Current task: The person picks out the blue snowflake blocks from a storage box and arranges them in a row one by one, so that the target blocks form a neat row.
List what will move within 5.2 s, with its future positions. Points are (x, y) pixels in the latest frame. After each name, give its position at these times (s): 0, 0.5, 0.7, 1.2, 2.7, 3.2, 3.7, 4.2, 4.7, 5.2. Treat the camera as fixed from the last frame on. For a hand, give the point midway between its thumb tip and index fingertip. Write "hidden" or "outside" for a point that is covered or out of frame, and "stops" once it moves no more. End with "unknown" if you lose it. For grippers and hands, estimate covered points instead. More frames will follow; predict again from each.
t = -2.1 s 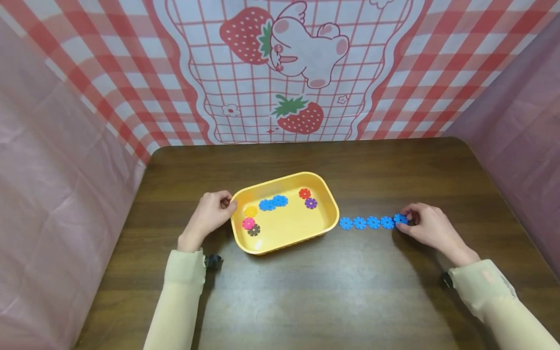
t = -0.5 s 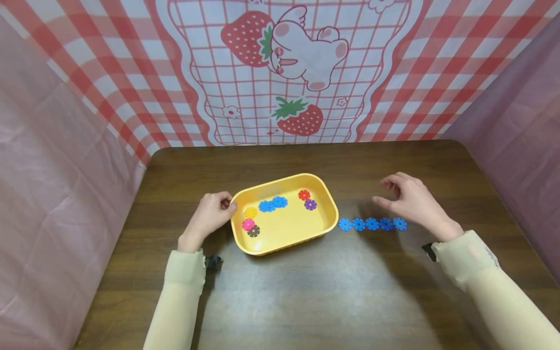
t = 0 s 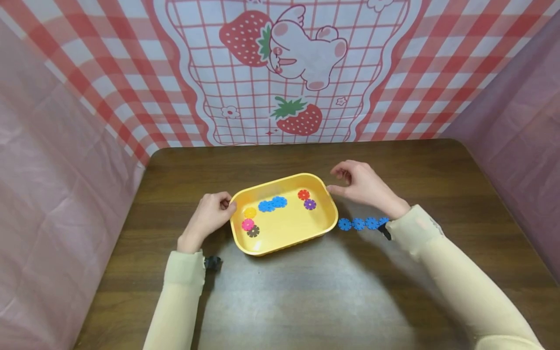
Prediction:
blue snowflake block: (278, 202) (278, 202) (278, 202) (278, 202) (283, 200) (301, 193) (330, 188) (371, 193) (404, 206) (413, 219)
right hand: (335, 183) (295, 195) (289, 200) (283, 202) (288, 201) (305, 195) (336, 191) (376, 196) (408, 208) (416, 220)

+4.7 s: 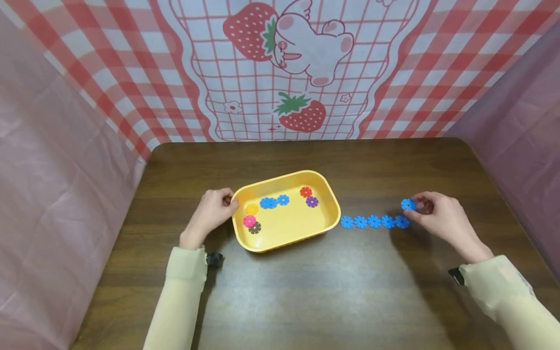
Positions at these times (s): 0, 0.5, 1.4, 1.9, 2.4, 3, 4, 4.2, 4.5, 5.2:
blue snowflake block: (408, 205) (416, 219) stops
right hand: (412, 207) (419, 219) (420, 222) (412, 207) (380, 192) (325, 184) (289, 199) (288, 199) (288, 200) (291, 203)

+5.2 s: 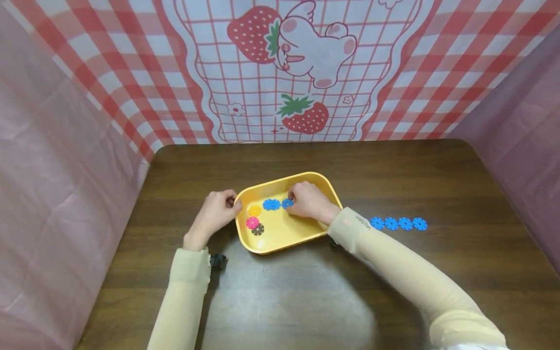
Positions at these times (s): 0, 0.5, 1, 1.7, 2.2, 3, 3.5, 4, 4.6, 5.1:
blue snowflake block: (288, 203) (291, 201) (317, 189) (374, 192) (421, 201) (435, 221) stops
right hand: (294, 205) (297, 201) (323, 192) (380, 195) (425, 204) (439, 223) (438, 224) (440, 220) (429, 203) (390, 185)

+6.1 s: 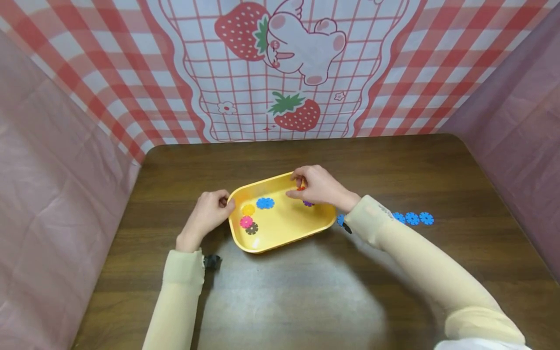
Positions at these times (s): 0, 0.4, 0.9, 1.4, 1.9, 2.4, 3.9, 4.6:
blue snowflake block: (263, 203) (263, 203) (263, 203) (261, 205) (261, 205) (264, 202) (382, 181) (435, 204)
right hand: (294, 188) (279, 200) (269, 205) (267, 205) (267, 206) (271, 203) (388, 184) (439, 207)

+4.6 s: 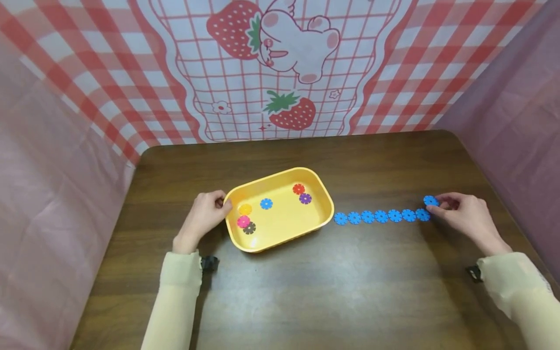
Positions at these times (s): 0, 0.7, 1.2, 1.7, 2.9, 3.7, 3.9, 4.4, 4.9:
blue snowflake block: (431, 201) (437, 213) stops
right hand: (435, 204) (440, 215) (442, 214) (437, 202) (327, 175) (276, 203) (273, 203) stops

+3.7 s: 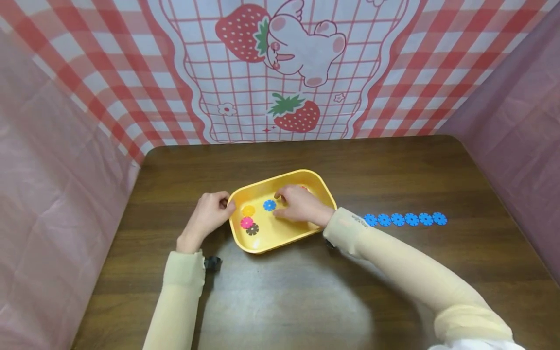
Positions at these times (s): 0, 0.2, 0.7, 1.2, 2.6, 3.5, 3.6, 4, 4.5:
blue snowflake block: (270, 205) (270, 205) (269, 205) (269, 205) (328, 184) (434, 194) (439, 199) (451, 210) hidden
right hand: (280, 205) (276, 205) (275, 208) (276, 208) (334, 187) (438, 198) (442, 201) (454, 211) unknown

